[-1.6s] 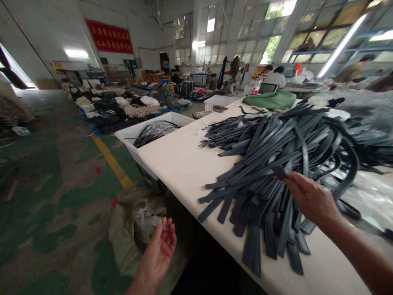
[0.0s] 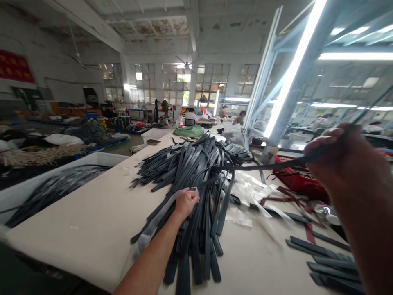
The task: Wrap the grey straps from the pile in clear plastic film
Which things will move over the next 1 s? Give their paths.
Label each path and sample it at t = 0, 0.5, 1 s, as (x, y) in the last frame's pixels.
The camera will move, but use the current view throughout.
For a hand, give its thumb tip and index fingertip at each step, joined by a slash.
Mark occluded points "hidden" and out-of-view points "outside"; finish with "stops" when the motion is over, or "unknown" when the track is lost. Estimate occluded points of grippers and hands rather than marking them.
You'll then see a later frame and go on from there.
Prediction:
grey strap: (289, 164) (225, 244) outside
clear plastic film sleeve: (154, 225) (147, 220) outside
left hand: (201, 197)/(198, 203) (158, 219)/(164, 220) outside

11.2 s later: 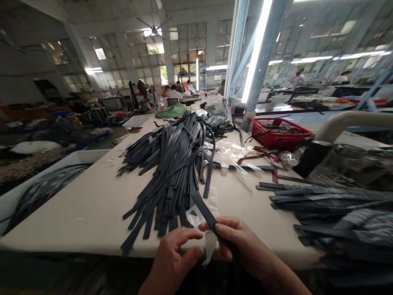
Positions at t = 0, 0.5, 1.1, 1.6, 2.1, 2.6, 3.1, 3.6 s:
grey strap: (209, 217) (192, 236) (194, 233) (191, 240) (204, 224) (160, 273) outside (154, 282)
clear plastic film sleeve: (206, 234) (196, 254) (194, 264) (195, 274) outside outside outside outside
left hand: (201, 242)/(204, 240) (204, 264)/(207, 277) outside outside outside outside outside outside
right hand: (215, 224)/(201, 230) (198, 243)/(188, 249) (196, 237)/(187, 243) (192, 244)/(185, 251) (204, 228)/(198, 235) (160, 278)/outside outside (145, 294)/outside

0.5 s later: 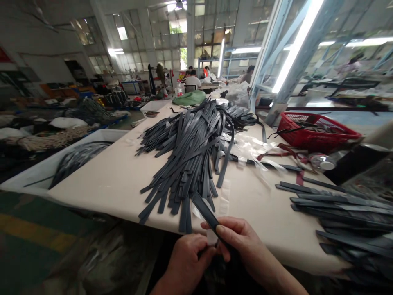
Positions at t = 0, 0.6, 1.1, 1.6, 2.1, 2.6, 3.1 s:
grey strap: (210, 219) (211, 217) (208, 223) (221, 211) (175, 244) (160, 259) (168, 250)
clear plastic film sleeve: (211, 236) (209, 244) (209, 253) (33, 199) outside (134, 260) (145, 258)
left hand: (216, 247)/(218, 258) (214, 280)/(209, 288) (216, 288)/(218, 292) outside (119, 263)/(119, 255) (143, 260)/(148, 257) (144, 258)/(152, 257)
right hand: (216, 226)/(204, 230) (214, 221)/(202, 225) (210, 226)/(201, 231) (221, 215)/(213, 220) (176, 248)/(177, 263) (149, 285)/(154, 272) (160, 257)/(167, 269)

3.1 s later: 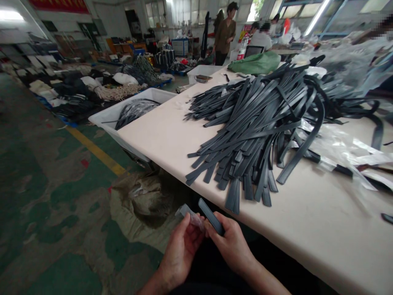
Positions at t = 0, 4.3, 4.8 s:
grey strap: (213, 220) (246, 254) (227, 248)
clear plastic film sleeve: (189, 215) (209, 224) (227, 248)
left hand: (188, 214)/(196, 217) (221, 231)/(227, 232) (170, 209)/(176, 207)
right hand: (206, 222)/(210, 235) (256, 259)/(239, 254) unknown

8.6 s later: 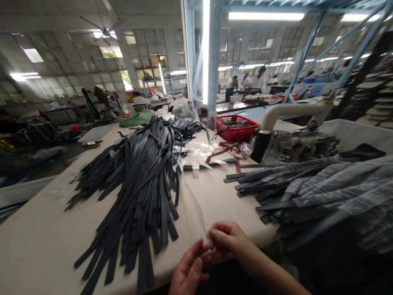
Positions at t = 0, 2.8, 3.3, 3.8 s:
clear plastic film sleeve: (200, 217) hidden outside outside
curved grey strap: (177, 180) (164, 167) (163, 218) (158, 218)
right hand: (208, 231)/(210, 242) (161, 199)/(157, 202) outside outside

